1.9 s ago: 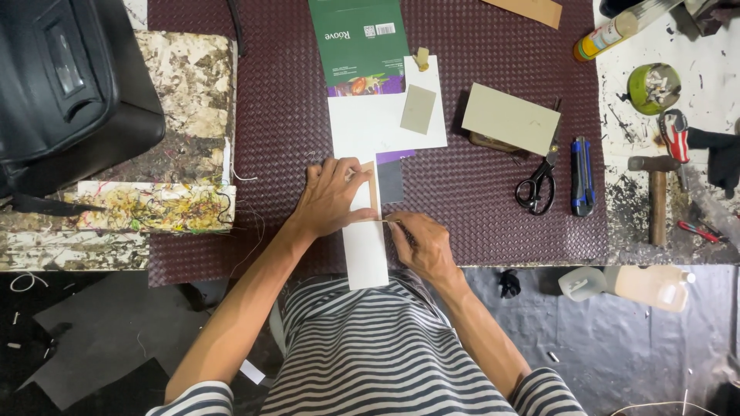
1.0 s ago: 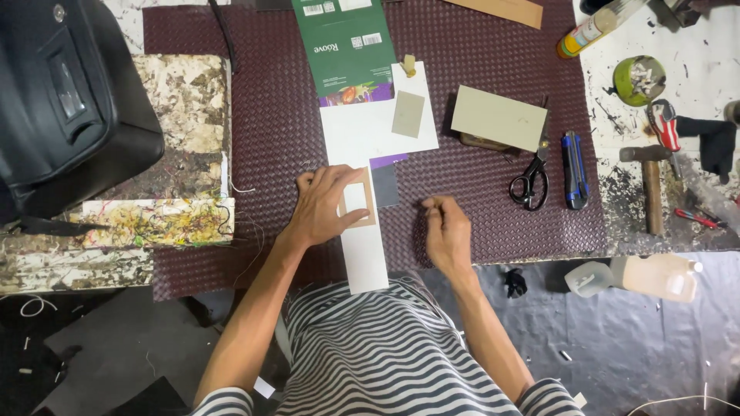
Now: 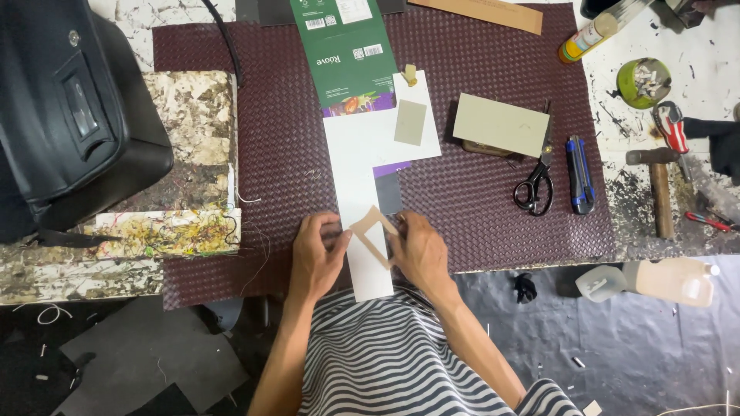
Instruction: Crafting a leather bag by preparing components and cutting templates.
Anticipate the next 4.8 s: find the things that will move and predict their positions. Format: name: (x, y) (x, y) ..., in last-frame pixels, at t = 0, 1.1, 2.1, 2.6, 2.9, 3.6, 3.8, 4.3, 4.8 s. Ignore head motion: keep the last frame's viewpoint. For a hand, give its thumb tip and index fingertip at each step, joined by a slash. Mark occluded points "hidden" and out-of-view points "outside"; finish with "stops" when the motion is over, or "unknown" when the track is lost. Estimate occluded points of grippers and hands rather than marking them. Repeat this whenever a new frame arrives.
white card strip: (365, 257) (361, 233) (313, 248) (300, 249) (284, 268) (277, 272) (272, 257) (270, 235) (302, 159)
black scissors: (540, 173) (541, 170) (424, 254) (380, 252) (398, 296) (379, 247) (377, 233) (363, 200) (353, 257)
brown cardboard frame template: (376, 237) (456, 207) stops
notched white card sheet: (379, 136) (380, 132) (357, 150) (360, 147) (352, 173) (373, 188) (376, 176) (371, 161) (382, 203)
small grey card rectangle: (409, 122) (411, 122) (388, 144) (398, 144) (382, 177) (417, 207) (422, 193) (417, 173) (417, 191)
left hand: (352, 232)/(337, 221) (359, 203)/(344, 182) (311, 206)/(306, 194) (308, 200)/(305, 186) (300, 228)/(301, 217) (297, 231)/(297, 233) (296, 218)/(297, 218) (296, 194)/(298, 192) (262, 183)/(229, 167)
right hand: (391, 241)/(400, 222) (523, 199)/(545, 193) (430, 283)/(428, 294) (377, 277)/(384, 293) (403, 317)/(406, 328) (389, 282)/(393, 271) (381, 264)/(402, 262) (367, 230)/(388, 238) (352, 295)/(340, 276)

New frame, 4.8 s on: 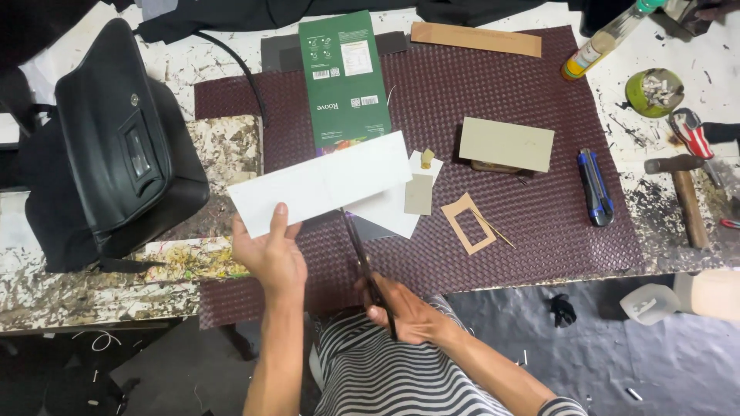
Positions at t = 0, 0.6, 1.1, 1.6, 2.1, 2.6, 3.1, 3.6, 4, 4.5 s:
white card strip: (318, 185) (337, 205) (344, 207) (326, 194) (325, 193) (326, 193) (327, 193) (327, 195) (338, 203) (339, 202)
left hand: (284, 208)/(256, 195) (312, 226)/(280, 208) (346, 232)/(329, 213) (336, 225)/(311, 206) (335, 224)/(309, 206) (336, 224)/(311, 205) (338, 225)/(314, 206) (336, 225)/(313, 207) (347, 232)/(323, 213) (349, 232)/(326, 211)
right hand: (366, 307)/(358, 293) (371, 300)/(359, 293) (373, 306)/(375, 300) (374, 328)/(379, 322) (372, 327)/(382, 320) (370, 323)/(384, 318) (371, 319)/(383, 318) stops

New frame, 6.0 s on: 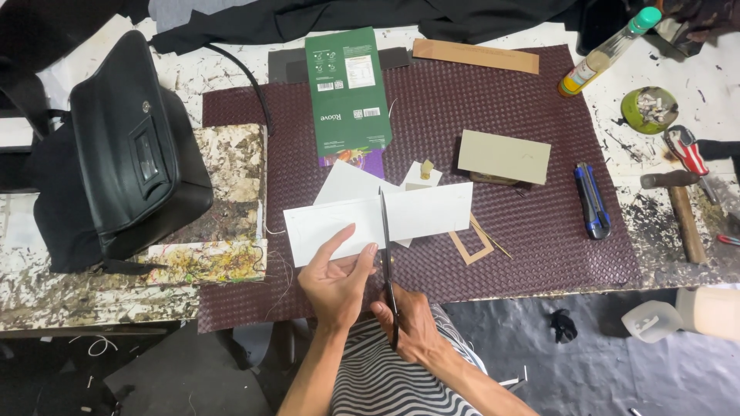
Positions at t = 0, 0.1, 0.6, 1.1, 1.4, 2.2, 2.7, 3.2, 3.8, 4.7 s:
white card strip: (347, 228) (347, 228) (314, 211) (322, 195) (326, 197) (328, 197) (327, 197) (325, 199) (348, 221) (350, 222)
black scissors: (387, 266) (387, 266) (393, 269) (377, 291) (377, 290) (378, 289) (376, 287) (376, 285) (384, 280) (385, 276)
left hand: (374, 250)/(354, 227) (373, 250)/(353, 228) (343, 236)/(334, 224) (337, 226)/(316, 199) (346, 228)/(323, 202) (349, 230)/(328, 204) (348, 230)/(326, 205) (337, 223)/(318, 199) (358, 240)/(337, 214) (360, 241)/(339, 214)
right hand: (375, 307)/(388, 315) (375, 307)/(388, 315) (382, 303)/(391, 324) (378, 343)/(379, 342) (375, 335)/(377, 335) (373, 331)/(383, 334) (370, 326)/(384, 333) (369, 325)/(386, 335) (374, 320)/(382, 323) (374, 313)/(388, 326)

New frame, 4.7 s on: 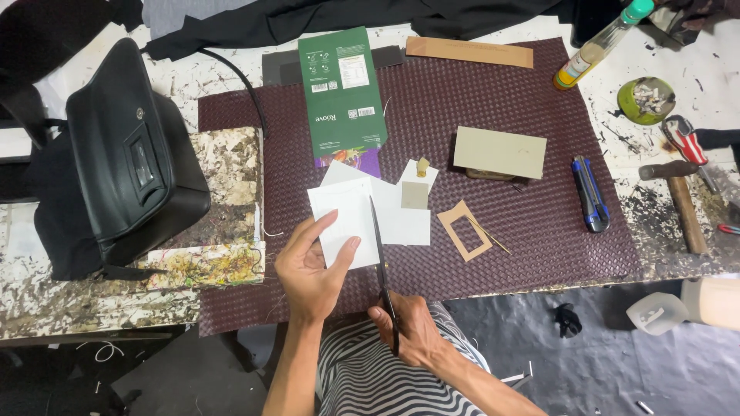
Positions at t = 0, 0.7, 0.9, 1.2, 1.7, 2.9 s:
white card strip: (346, 222) (356, 233) (356, 236) (373, 279) (373, 235) (337, 211)
black scissors: (383, 275) (389, 264) (400, 258) (461, 219) (467, 224) (387, 279)
left hand: (356, 241)/(334, 214) (366, 250)/(347, 222) (364, 252)/(348, 225) (371, 293)/(382, 281) (383, 265)/(379, 246) (366, 240)/(344, 217)
right hand: (373, 312)/(387, 325) (376, 298)/(385, 318) (386, 296)/(388, 315) (407, 267)/(425, 270) (403, 257)/(424, 268) (386, 325)/(386, 325)

